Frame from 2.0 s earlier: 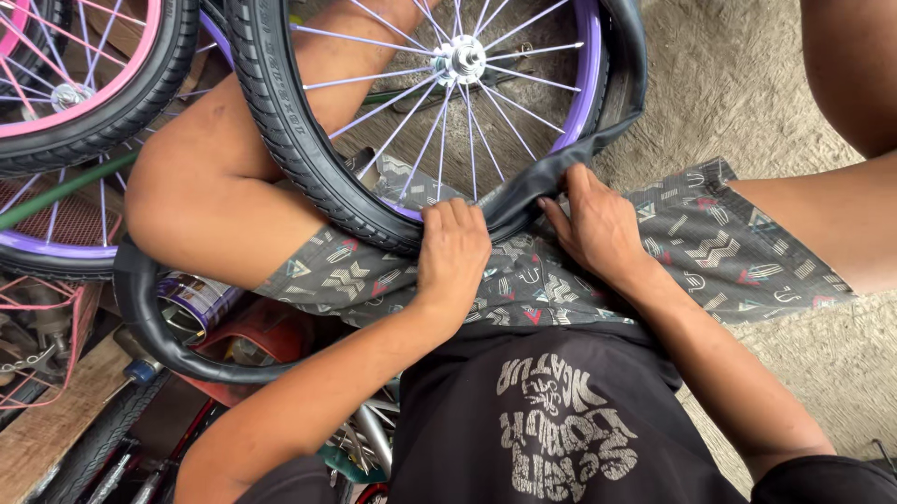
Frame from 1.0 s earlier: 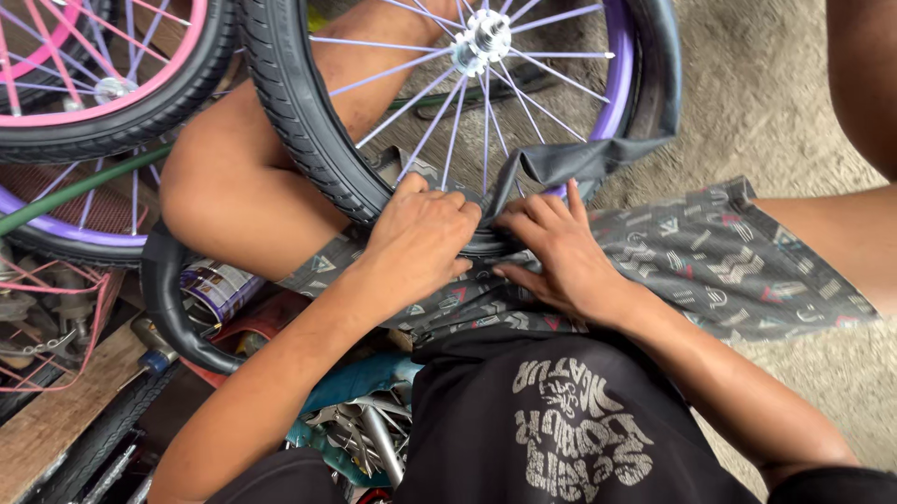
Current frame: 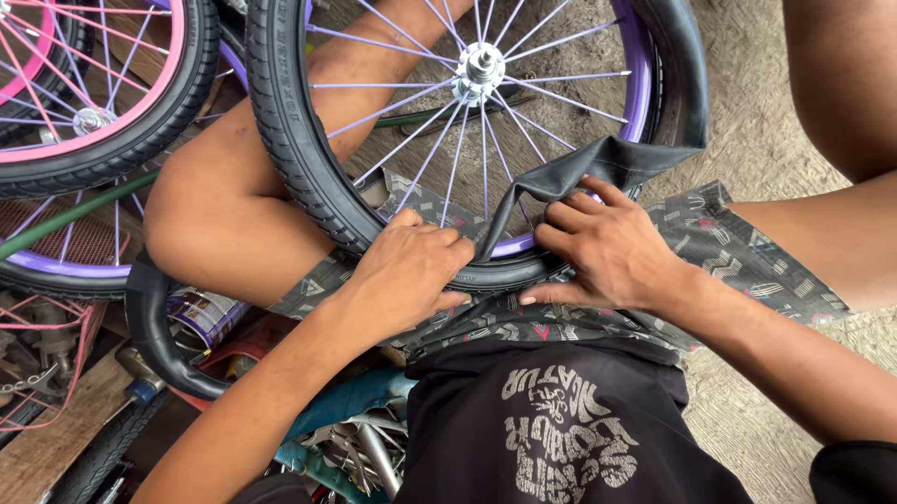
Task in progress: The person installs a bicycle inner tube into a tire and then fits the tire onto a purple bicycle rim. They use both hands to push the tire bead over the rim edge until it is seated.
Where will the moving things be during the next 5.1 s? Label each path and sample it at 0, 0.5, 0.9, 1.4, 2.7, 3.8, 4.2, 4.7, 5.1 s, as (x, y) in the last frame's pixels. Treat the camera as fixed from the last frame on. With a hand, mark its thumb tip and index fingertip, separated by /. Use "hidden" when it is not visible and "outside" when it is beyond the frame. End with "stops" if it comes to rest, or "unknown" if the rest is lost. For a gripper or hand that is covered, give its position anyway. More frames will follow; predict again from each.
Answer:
purple-rimmed bicycle wheel with black tire: (479, 70) (477, 82) (482, 88) (482, 97) (442, 95) (381, 95) (372, 102) (359, 81) (358, 75)
black rubber inner tube: (673, 151) (720, 137) (757, 115) (745, 112) (638, 111) (618, 20) outside outside outside
left hand: (462, 308)/(461, 259) (470, 336)/(464, 288) (477, 348)/(468, 301) (466, 345)/(457, 301) (416, 346)/(416, 297) (306, 322)/(311, 270) (294, 321)/(302, 270) (306, 307)/(315, 256) (302, 300)/(313, 242)
right hand: (524, 305)/(555, 242) (573, 310)/(592, 234) (605, 305)/(632, 225) (629, 291)/(634, 235) (621, 261)/(638, 179) (557, 258)/(575, 177) (573, 180)/(591, 99) (572, 88)/outside (552, 33)/outside

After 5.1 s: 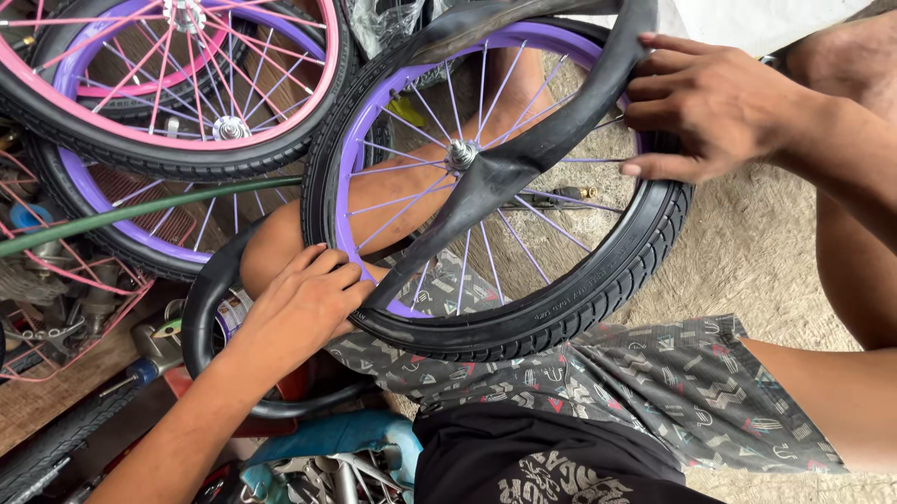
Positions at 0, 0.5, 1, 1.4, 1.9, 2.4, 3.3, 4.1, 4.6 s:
purple-rimmed bicycle wheel with black tire: (464, 157) (472, 164) (511, 209) (561, 256) (561, 255) (556, 257) (560, 254) (587, 256) (583, 255)
black rubber inner tube: (610, 77) (608, 81) (687, 136) (728, 227) (705, 259) (671, 285) (705, 289) (725, 271) (733, 263)
left hand: (345, 327)/(375, 278) (359, 306)/(383, 282) (407, 380)/(392, 308) (462, 353)/(461, 327) (482, 383)/(491, 337) (471, 426)/(480, 367) (453, 367)/(467, 350) (489, 411)/(507, 358) (455, 275)/(456, 272)
right hand: (629, 171)/(653, 126) (618, 185)/(643, 137) (646, 277)/(677, 241) (671, 345)/(688, 329) (648, 366)/(661, 340) (524, 397)/(520, 352) (486, 442)/(513, 376) (515, 424)/(539, 373) (510, 421)/(532, 381)

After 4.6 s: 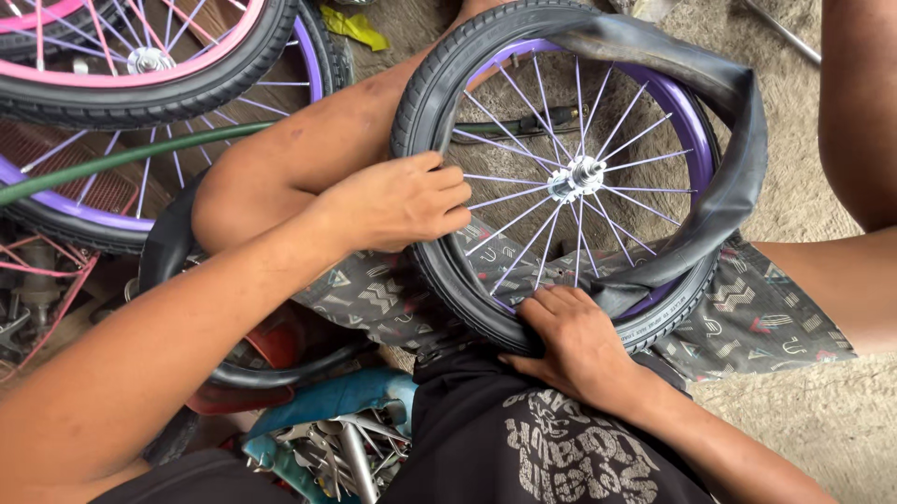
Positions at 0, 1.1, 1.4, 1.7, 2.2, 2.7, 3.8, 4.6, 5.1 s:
purple-rimmed bicycle wheel with black tire: (576, 179) (576, 177) (573, 176) (576, 174) (576, 172) (572, 172) (579, 159) (583, 168) (581, 172)
black rubber inner tube: (740, 168) (744, 167) (745, 165) (739, 161) (740, 150) (744, 148) (748, 132) (751, 133) (747, 140)
left hand: (437, 217)/(438, 213) (415, 196)/(421, 190) (418, 194)/(421, 190) (395, 193)/(435, 149) (450, 230)/(377, 157) (446, 232)/(385, 161) (438, 226)/(444, 219) (439, 227)/(453, 215) (428, 207)/(443, 186)
right hand: (510, 363)/(530, 320) (446, 292)/(457, 259) (460, 267)/(447, 246) (462, 241)/(450, 234) (449, 216)/(456, 176) (442, 202)/(441, 175) (463, 211)/(443, 123) (477, 266)/(442, 176) (485, 267)/(452, 220)

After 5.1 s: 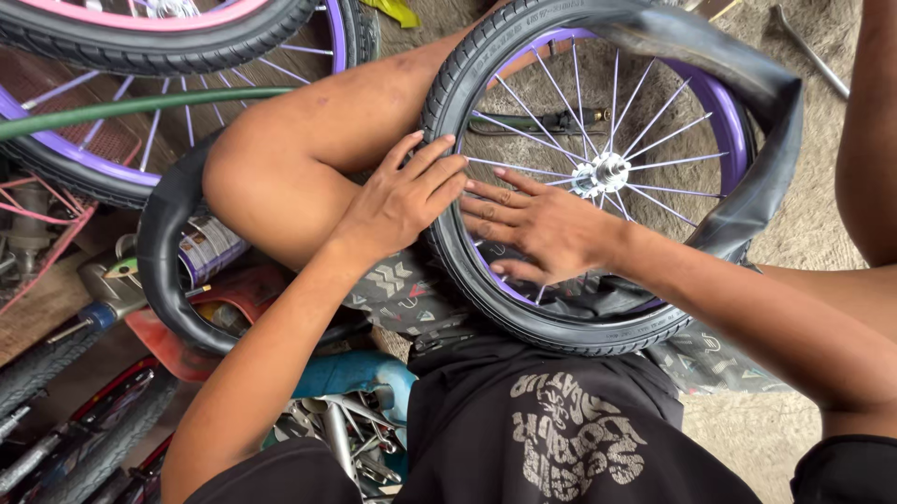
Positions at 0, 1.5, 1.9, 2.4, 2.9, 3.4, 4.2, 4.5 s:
purple-rimmed bicycle wheel with black tire: (601, 175) (600, 171) (603, 166) (623, 152) (629, 143) (645, 113) (644, 105) (658, 105)
black rubber inner tube: (774, 161) (780, 159) (779, 149) (778, 127) (764, 107) (786, 57) (782, 68) (790, 76)
left hand: (443, 194)/(460, 174) (423, 188)/(456, 165) (428, 181)/(456, 157) (424, 139)/(423, 106) (482, 122)/(487, 115) (541, 161)/(542, 105) (538, 204)/(544, 156) (550, 198)/(554, 162)
right hand: (494, 261)/(465, 210) (492, 252)/(450, 199) (483, 239)/(456, 192) (496, 212)/(474, 172) (511, 190)/(486, 145) (564, 145)/(579, 90) (558, 159)/(538, 101) (572, 146)/(563, 106)

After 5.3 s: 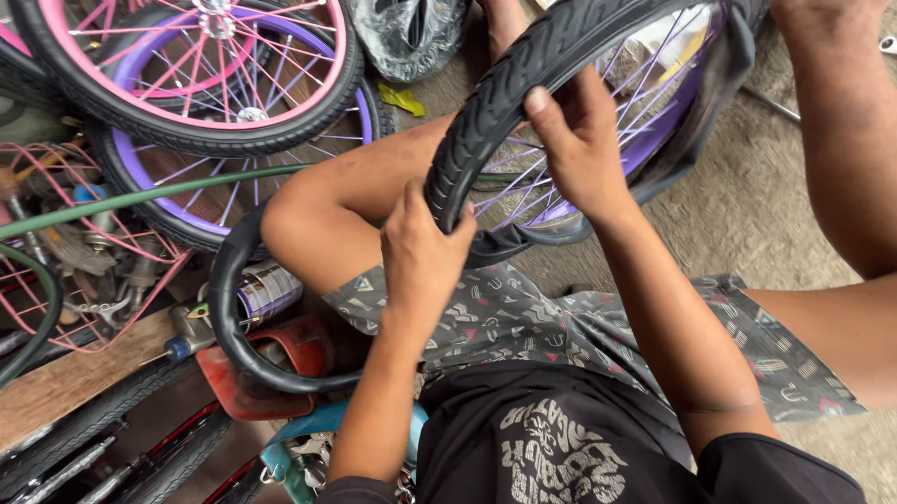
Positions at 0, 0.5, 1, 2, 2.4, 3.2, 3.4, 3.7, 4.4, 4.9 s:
purple-rimmed bicycle wheel with black tire: (589, 119) (567, 134) (589, 140) (561, 163) (571, 181) (604, 231) (599, 261) (591, 272) (592, 274) (588, 268)
black rubber inner tube: (708, 109) (684, 123) (701, 142) (710, 171) (733, 188) (829, 215) (797, 266) (794, 276) (786, 271) (771, 269)
left hand: (474, 208)/(437, 191) (480, 215)/(463, 194) (479, 207)/(472, 191) (508, 322)/(525, 270) (523, 362)/(526, 298) (581, 431)/(572, 329) (561, 456)/(570, 373) (552, 478)/(560, 410) (560, 466)/(560, 410) (521, 440)/(536, 388)
right hand: (535, 97)/(532, 64) (509, 62)/(505, 52) (535, 330)/(551, 241) (575, 342)/(580, 258) (586, 374)/(591, 311) (618, 435)/(633, 352) (600, 468)/(612, 395) (588, 489)/(597, 401) (584, 474)/(592, 399) (573, 463)/(587, 395)

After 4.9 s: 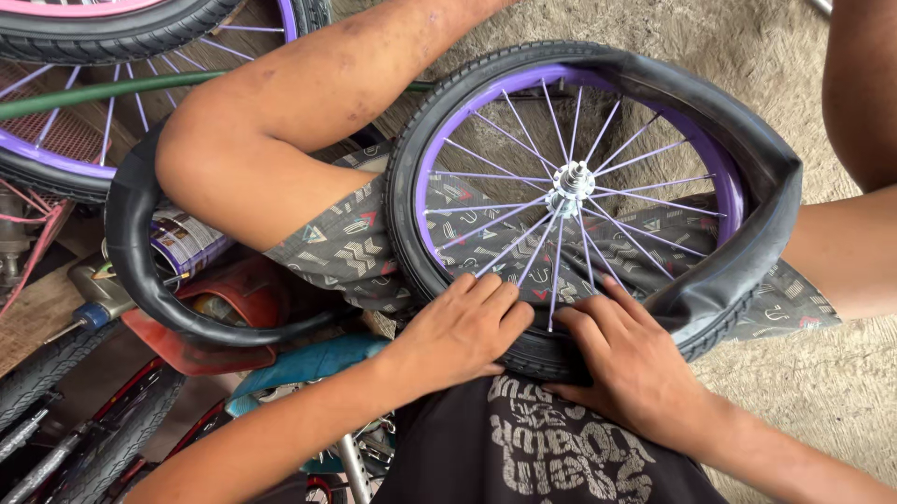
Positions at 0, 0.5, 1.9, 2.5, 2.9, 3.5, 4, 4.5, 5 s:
purple-rimmed bicycle wheel with black tire: (570, 186) (571, 188) (575, 157) (559, 165) (558, 165) (555, 172) (562, 186) stops
black rubber inner tube: (778, 182) (774, 186) (747, 191) (735, 180) (735, 184) (728, 186) (731, 201) (738, 208) (738, 207)
left hand: (500, 372)/(516, 322) (520, 379)/(533, 328) (475, 324)/(501, 253) (564, 366)/(550, 295) (552, 361)/(545, 287) (563, 371)/(558, 313) (569, 389)/(562, 299) (541, 306)/(565, 268) (564, 340)/(568, 292)
right hand: (554, 390)/(569, 325) (555, 391)/(576, 339) (635, 390)/(644, 277) (598, 295)/(608, 276) (617, 292)/(608, 266) (593, 373)/(609, 310) (594, 322)/(600, 296) (618, 376)/(612, 350) (618, 359)/(610, 331)

